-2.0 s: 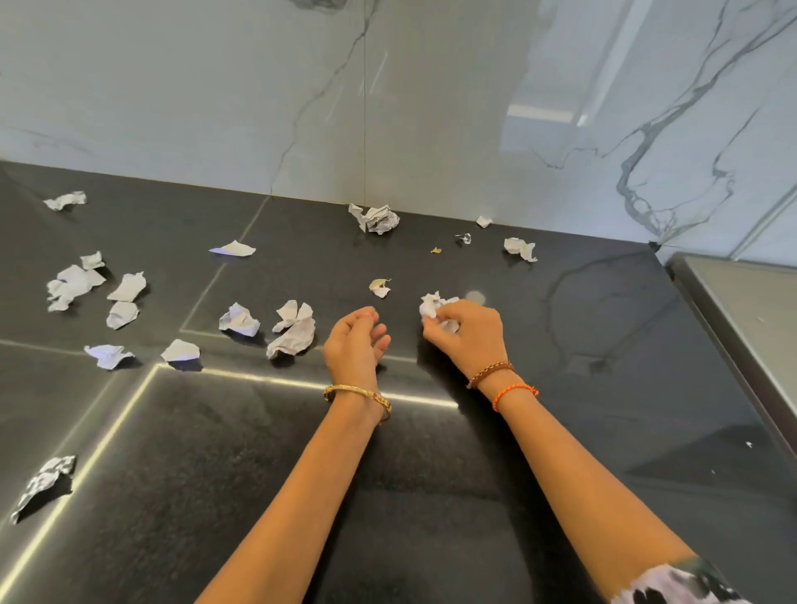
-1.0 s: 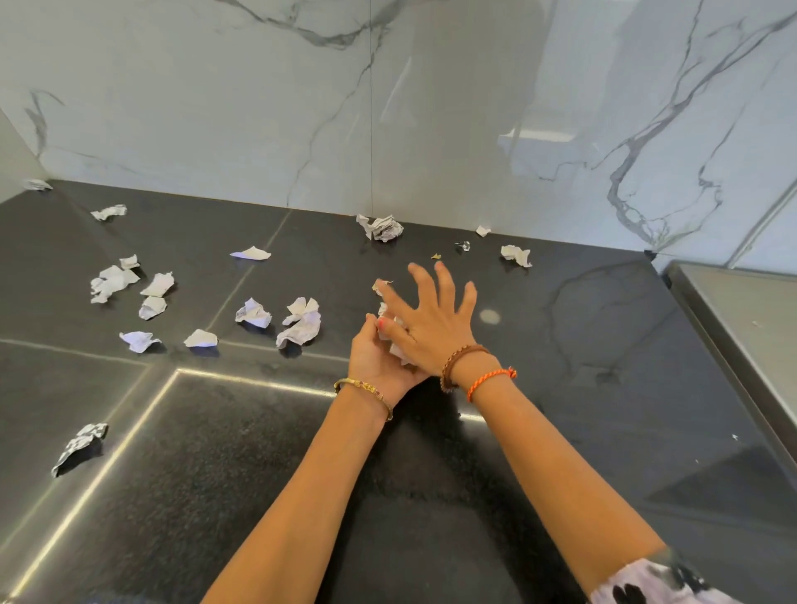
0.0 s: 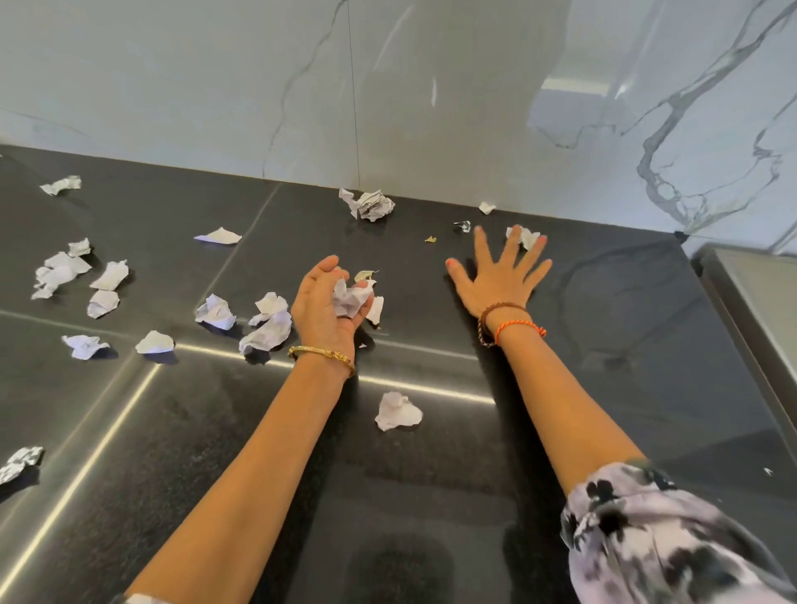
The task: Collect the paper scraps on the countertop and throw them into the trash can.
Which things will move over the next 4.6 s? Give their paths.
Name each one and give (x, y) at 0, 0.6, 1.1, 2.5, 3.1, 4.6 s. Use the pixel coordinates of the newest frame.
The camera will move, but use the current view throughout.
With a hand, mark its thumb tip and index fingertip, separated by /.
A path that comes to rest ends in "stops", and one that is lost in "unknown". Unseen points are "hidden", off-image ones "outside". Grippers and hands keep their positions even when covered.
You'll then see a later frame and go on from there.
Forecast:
bunch of white paper scraps: (350, 298) (323, 302) (305, 317) (310, 363) (320, 374) (332, 369)
crumpled paper ball: (369, 204) (369, 204) (355, 215) (410, 337) (394, 355) hidden
left hand: (341, 268)/(339, 261) (311, 273)/(312, 266) (290, 284)/(294, 279) (298, 328)/(297, 328) (311, 336)/(307, 342) (328, 331)/(360, 327)
right hand: (452, 262)/(481, 228) (391, 219)/(412, 196) (355, 222)/(364, 216) (395, 323)/(400, 332) (376, 358)/(380, 345) (323, 348)/(309, 298)

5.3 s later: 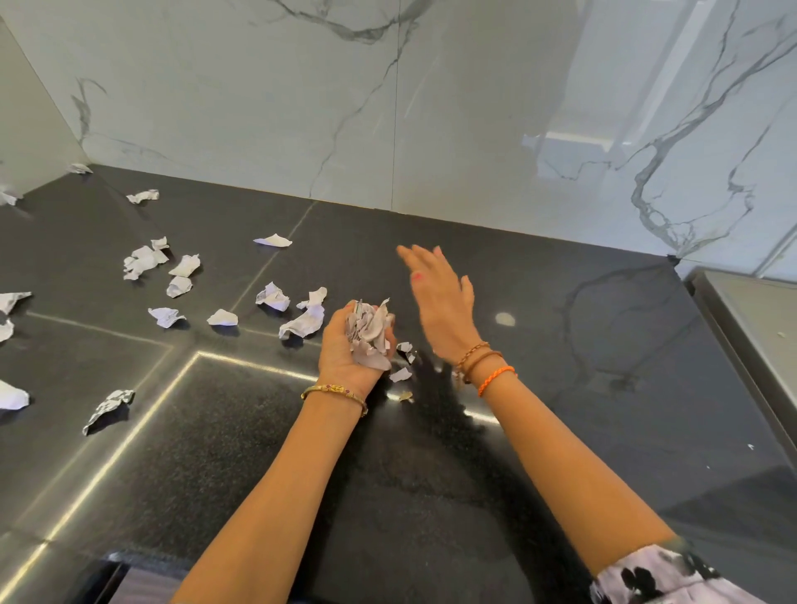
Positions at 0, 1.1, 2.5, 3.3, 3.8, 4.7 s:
bunch of white paper scraps: (369, 334) (199, 328) (104, 307) (77, 303) (133, 307) (191, 297)
long crumpled paper scrap: (304, 320) (304, 320) (253, 291) (267, 307) (266, 310) hidden
left hand: (363, 297)/(375, 301) (177, 293)/(188, 296) (80, 273)/(85, 279) (49, 270)/(52, 275) (109, 276)/(113, 281) (159, 267)/(181, 260)
right hand: (414, 272)/(401, 247) (240, 330)/(275, 267) (216, 279)/(230, 296) (156, 286)/(178, 278) (226, 294)/(245, 292) (213, 260)/(207, 284)

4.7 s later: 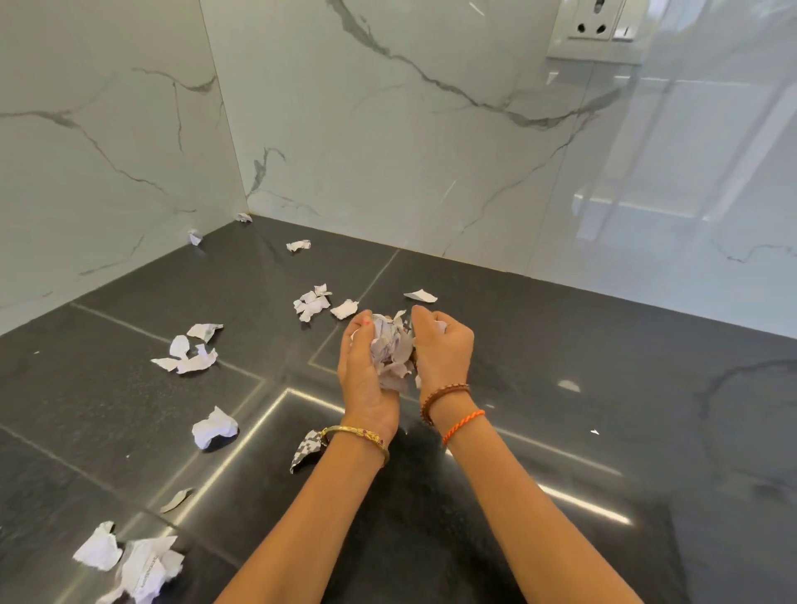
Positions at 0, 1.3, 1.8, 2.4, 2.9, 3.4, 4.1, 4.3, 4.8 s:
bunch of white paper scraps: (391, 347) hidden hidden outside hidden hidden hidden hidden hidden

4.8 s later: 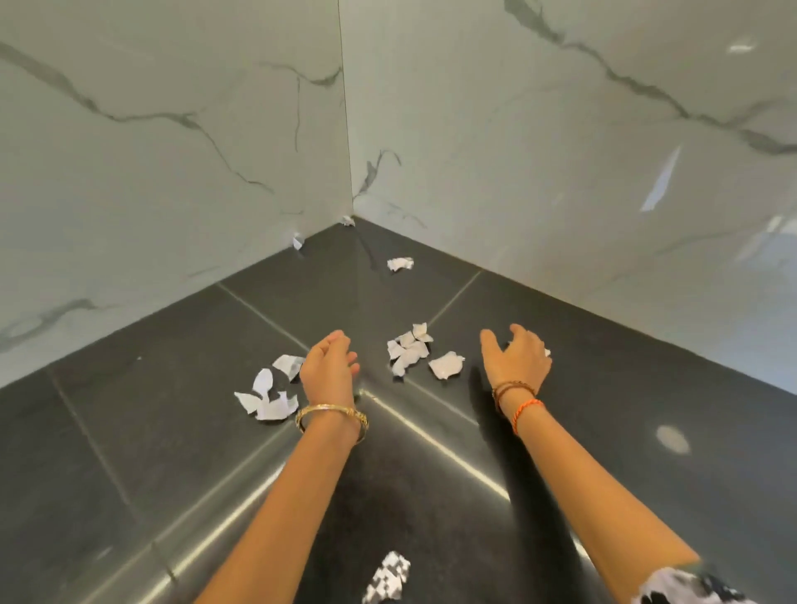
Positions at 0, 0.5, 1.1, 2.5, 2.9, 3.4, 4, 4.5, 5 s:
bunch of torn paper pieces: (408, 349) (382, 360) (397, 361) (314, 297) (280, 256) (263, 260) (247, 278) (236, 310) (224, 314)
twisted white paper scrap: (400, 264) (400, 264) (400, 264) (400, 264) (381, 271) (356, 280) (325, 292) (340, 306) (334, 311)
small crumpled paper wad: (346, 220) (346, 220) (346, 220) (346, 220) (346, 220) (331, 228) (331, 261) (332, 294) hidden
small folded paper scrap: (298, 242) (298, 242) (298, 242) (298, 242) (298, 242) (298, 242) (304, 298) (298, 295) (297, 298)
left hand: (344, 339)/(342, 331) (345, 342)/(346, 332) (337, 338)/(345, 330) (307, 281)/(306, 272) (274, 245)/(284, 242) (259, 250)/(271, 248) (246, 274)/(256, 267) (227, 297)/(243, 292) (213, 298)/(233, 289)
right hand: (486, 331)/(510, 326) (365, 362)/(379, 343) (390, 342)/(401, 359) (357, 311)/(384, 277) (336, 246)/(352, 222) (308, 226)/(324, 226) (308, 296)/(304, 292) (321, 264)/(333, 248) (298, 283)/(313, 302)

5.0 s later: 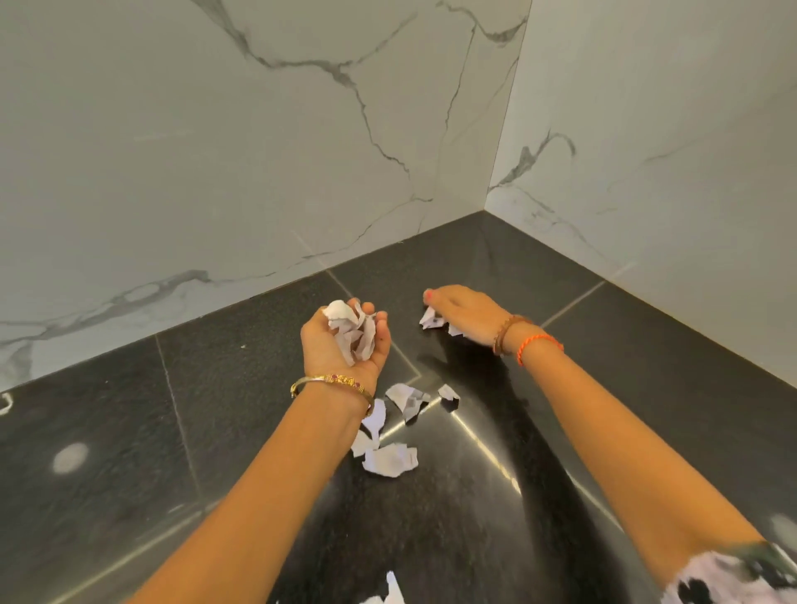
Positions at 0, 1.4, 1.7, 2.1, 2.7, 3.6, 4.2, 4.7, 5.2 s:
bunch of torn paper pieces: (350, 330) (332, 483) (350, 526) (382, 574) outside outside hidden hidden hidden
cluster of white paper scraps: (382, 448) (428, 452) hidden hidden hidden hidden hidden hidden hidden
left hand: (336, 302)/(363, 298) (318, 430)/(338, 431) (360, 461)/(393, 496) (410, 517)/(448, 538) outside unknown
right hand: (425, 292)/(433, 315) (411, 378)/(434, 428) (342, 515)/(336, 501) (404, 575)/(358, 442) outside/(592, 596) outside/(325, 559) outside unknown

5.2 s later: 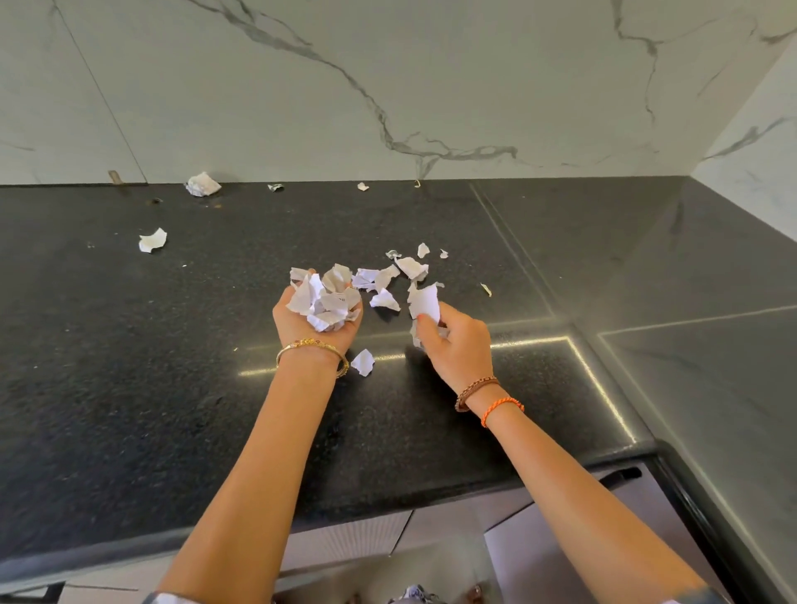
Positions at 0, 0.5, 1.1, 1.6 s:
bunch of torn paper pieces: (324, 296) (316, 309) (289, 317) (266, 325)
large white paper scrap: (425, 305) (446, 346) (362, 333) (351, 336)
left hand: (311, 276)/(319, 283) (306, 291)/(313, 293) unknown
right hand: (425, 313)/(428, 338) (427, 331)/(441, 307) (322, 355)/(364, 316) (353, 330)/(364, 325)

